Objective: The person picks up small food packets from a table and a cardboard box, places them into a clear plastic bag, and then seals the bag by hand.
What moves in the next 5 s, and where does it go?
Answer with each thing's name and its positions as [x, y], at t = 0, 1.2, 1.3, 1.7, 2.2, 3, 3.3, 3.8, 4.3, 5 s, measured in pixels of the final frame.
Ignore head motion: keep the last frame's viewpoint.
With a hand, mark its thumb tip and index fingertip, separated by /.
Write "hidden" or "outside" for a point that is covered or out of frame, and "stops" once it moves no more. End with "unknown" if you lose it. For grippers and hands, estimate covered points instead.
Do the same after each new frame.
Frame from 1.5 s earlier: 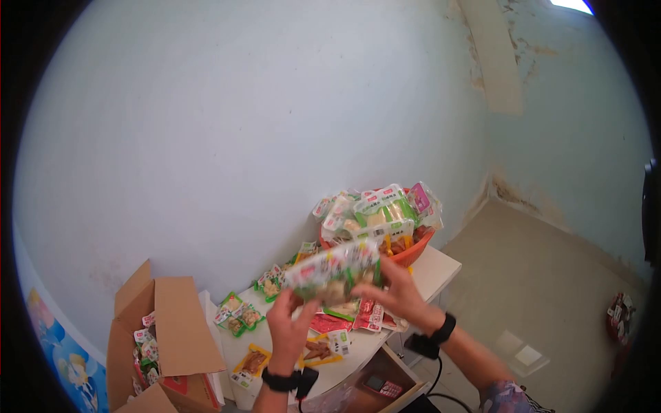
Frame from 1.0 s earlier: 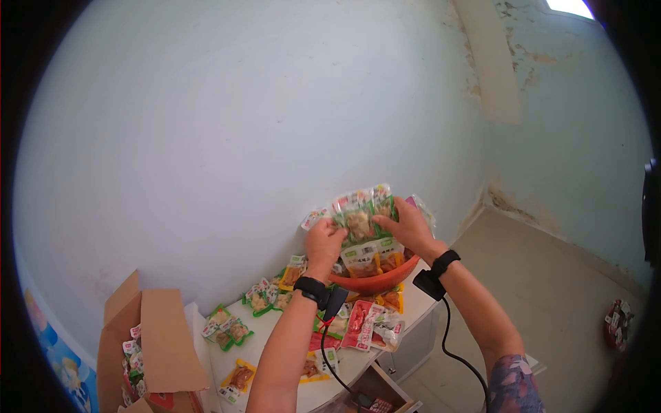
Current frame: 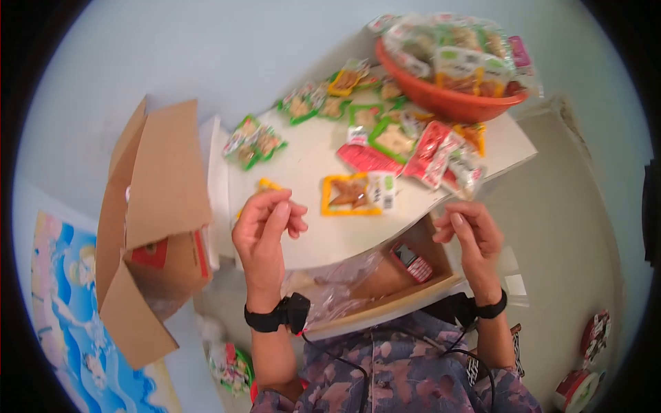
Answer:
clear zip bag with red seal line: [336, 281] [346, 279] [347, 266] [370, 264] [347, 278] [332, 285] [332, 284] [316, 262] [325, 254] [372, 264]
narrow yellow snack packet: [263, 190] [263, 190] [263, 190] [263, 190] [263, 190] [263, 190] [263, 190] [263, 190] [255, 205] [336, 148]
wide yellow chicken wing packet: [357, 194] [357, 194] [357, 194] [357, 194] [357, 194] [357, 194] [357, 194] [357, 194] [357, 194] [378, 193]
left hand: [283, 207]/[288, 194] [323, 301]/[313, 302] [342, 303]/[334, 300] [298, 301]/[271, 279] [330, 290]/[332, 285] [287, 276]/[299, 278] [261, 274]/[283, 274] [241, 270]/[252, 268] [270, 242]/[245, 213] [351, 177]/[333, 151]
right hand: [454, 218]/[445, 209] [368, 314]/[358, 272] [359, 297]/[351, 273] [399, 264]/[386, 260] [370, 264]/[366, 264] [388, 254]/[378, 263] [394, 254]/[389, 260] [397, 239]/[391, 244] [397, 240]/[392, 245] [438, 257]/[433, 260]

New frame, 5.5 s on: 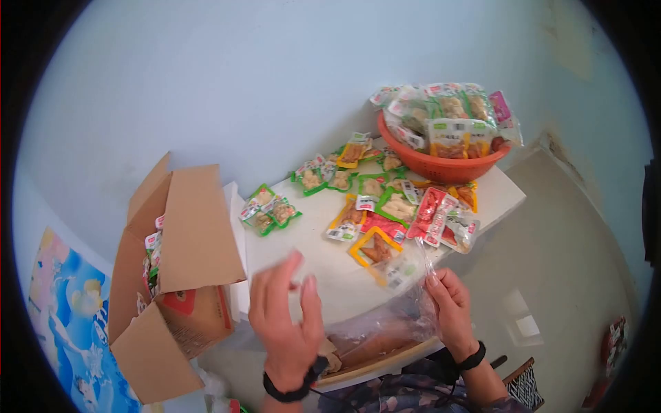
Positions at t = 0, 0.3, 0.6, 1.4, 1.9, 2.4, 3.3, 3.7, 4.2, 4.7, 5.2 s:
clear zip bag with red seal line: [367, 315] [308, 275] [290, 290] [279, 280] [281, 275] [281, 288] [279, 285] [283, 280] [317, 285] [294, 294] [282, 300]
green-edged snack packet: [282, 213] [282, 213] [282, 213] [282, 213] [282, 213] [287, 213] [301, 199] [359, 279] [347, 290] [314, 294] [293, 310]
left hand: [314, 283]/[299, 255] [331, 310]/[326, 294] [332, 299]/[332, 291] [302, 286]/[301, 286] [303, 285]/[303, 285] [306, 286]/[305, 286] [304, 285]/[303, 286] [316, 288]/[315, 288] [371, 301]/[371, 297] [339, 303]/[335, 299] [327, 297]/[324, 294]
right hand: [433, 278]/[424, 285] [369, 260]/[362, 267] [345, 281]/[335, 279] [336, 288]/[339, 282] [314, 197]/[317, 195] [274, 208]/[262, 200] [298, 188]/[311, 181] [376, 280]/[380, 278] [378, 292]/[379, 290] [350, 287]/[347, 277] [324, 302]/[317, 292]

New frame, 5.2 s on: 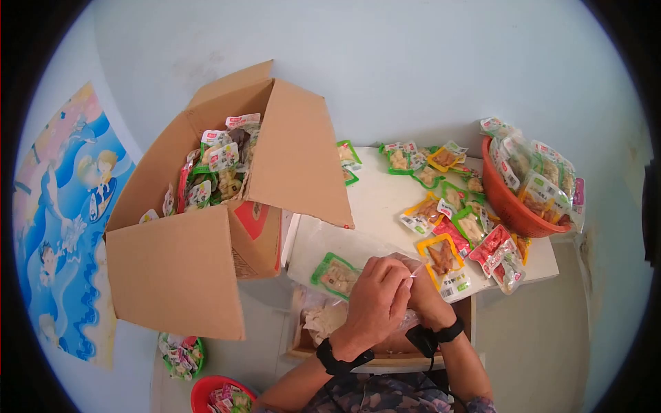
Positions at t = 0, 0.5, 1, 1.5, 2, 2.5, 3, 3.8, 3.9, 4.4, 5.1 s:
clear zip bag with red seal line: [349, 263] [353, 266] [351, 260] [343, 257] [344, 252] [341, 259] [341, 264] [384, 270] [385, 271] [380, 271] [393, 267]
green-edged snack packet: [341, 277] [325, 273] [324, 271] [323, 272] [324, 273] [325, 269] [325, 271] [352, 276] [358, 278] [365, 286] [367, 276]
green-edged snack packet: [399, 158] [399, 158] [399, 158] [400, 160] [406, 185] [395, 212] [418, 221] [429, 296] [429, 294] [386, 262] [384, 249]
left hand: [408, 280]/[408, 276] [406, 279]/[409, 273] [394, 274]/[394, 269] [395, 275]/[393, 272] [396, 271]/[393, 271] [396, 276]/[393, 275] [396, 276]/[392, 276] [416, 287]/[423, 278] [422, 292]/[431, 283] [448, 304]/[462, 289] [349, 248]/[338, 223]
right hand: [385, 283]/[382, 270] [374, 268]/[368, 257] [434, 227]/[427, 228] [411, 149]/[413, 147] [398, 177]/[393, 153] [392, 217]/[381, 187] [406, 196]/[418, 192] [453, 293]/[454, 294] [455, 290]/[456, 292] [412, 283]/[413, 263] [413, 273]/[417, 267]

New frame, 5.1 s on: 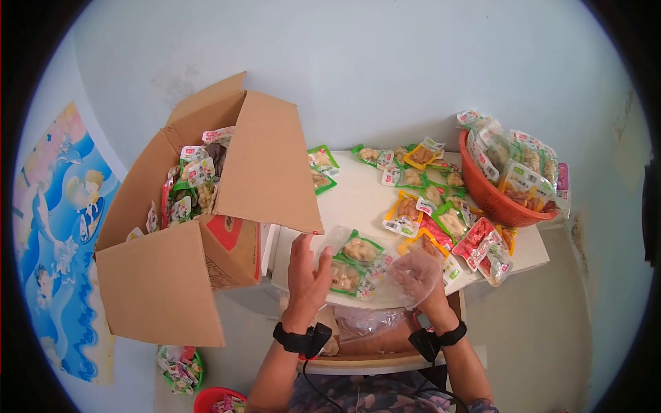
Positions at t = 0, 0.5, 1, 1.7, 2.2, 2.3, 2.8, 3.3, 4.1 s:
clear zip bag with red seal line: [372, 268] [370, 268] [375, 268] [426, 262] [448, 251] [443, 251] [439, 258] [468, 272] [468, 272]
green-edged snack packet: [407, 178] [407, 178] [407, 178] [407, 178] [405, 180] [405, 181] [401, 163] [439, 252] [467, 296]
left hand: [328, 252]/[315, 229] [330, 273]/[325, 224] [336, 264]/[333, 220] [412, 201]/[412, 184] [409, 188]/[407, 167] [407, 188]/[404, 164] [410, 178]/[402, 160] [445, 243]/[450, 232] [418, 304]/[409, 280]
right hand: [393, 273]/[397, 266] [392, 265]/[386, 251] [387, 272]/[377, 245] [435, 266]/[434, 261] [436, 266]/[435, 258] [433, 267]/[433, 259] [434, 267]/[434, 261] [464, 294]/[461, 278] [486, 306]/[482, 301]

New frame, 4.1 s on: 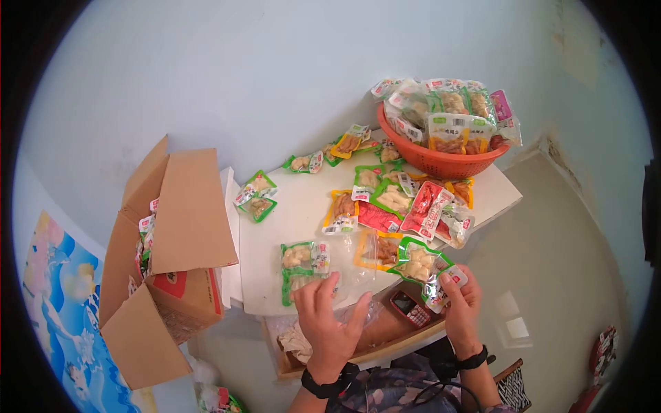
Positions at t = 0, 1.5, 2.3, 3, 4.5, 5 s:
clear zip bag with red seal line: [325, 271] [324, 268] [314, 279] [312, 285] [323, 276] [327, 277]
green-edged snack packet: [299, 286] [299, 286] [290, 295] [261, 298] [271, 291] [269, 293]
green-edged snack packet: [304, 255] [304, 255] [295, 261] [289, 266] [307, 260] [306, 259]
green-edged snack packet: [427, 269] [418, 271] [348, 283] [301, 292] [296, 288] [294, 288]
green-edged snack packet: [388, 153] [388, 153] [388, 153] [388, 153] [381, 145] [353, 184]
left hand: [361, 297]/[338, 278] [358, 287]/[357, 285] [363, 303]/[366, 284] [343, 310]/[340, 295] [329, 293]/[330, 289] [341, 298]/[332, 288]
right hand: [446, 276]/[441, 271] [437, 274]/[435, 266] [371, 286]/[363, 277] [335, 305]/[316, 295] [380, 164]/[380, 162] [361, 187]/[368, 185]

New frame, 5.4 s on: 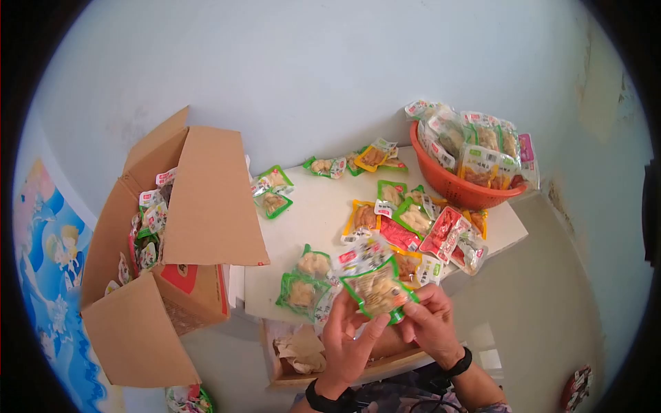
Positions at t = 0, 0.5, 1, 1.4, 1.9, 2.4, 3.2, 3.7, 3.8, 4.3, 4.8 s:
clear zip bag with red seal line: [315, 284] [315, 284] [315, 284] [326, 288] [332, 287] [343, 283] [354, 291] [304, 258] [311, 261] [334, 252] [341, 258]
green-edged snack packet: [305, 295] [305, 295] [305, 295] [308, 294] [302, 293] [314, 297] [311, 289] [310, 297] [314, 304] [329, 289] [333, 294]
green-edged snack packet: [374, 282] [403, 358] [435, 324] [404, 316] [353, 287] [330, 269] [339, 268] [338, 274] [351, 282] [369, 282] [369, 284]
left hand: [383, 317]/[361, 284] [392, 383]/[395, 357] [379, 330]/[370, 307] [367, 320]/[370, 313] [370, 323]/[376, 313] [383, 328]/[386, 319] [354, 334]/[362, 296] [296, 268]/[312, 260] [292, 262]/[309, 257] [308, 265]/[316, 240] [326, 276]/[324, 263]
right hand: [407, 307]/[406, 306] [422, 352]/[412, 333] [456, 319]/[452, 319] [425, 308]/[419, 307] [380, 291]/[373, 290] [353, 271]/[350, 265] [421, 308]/[427, 288] [379, 297]/[396, 239] [367, 287]/[385, 227] [372, 256]/[361, 251] [377, 249]/[368, 250]

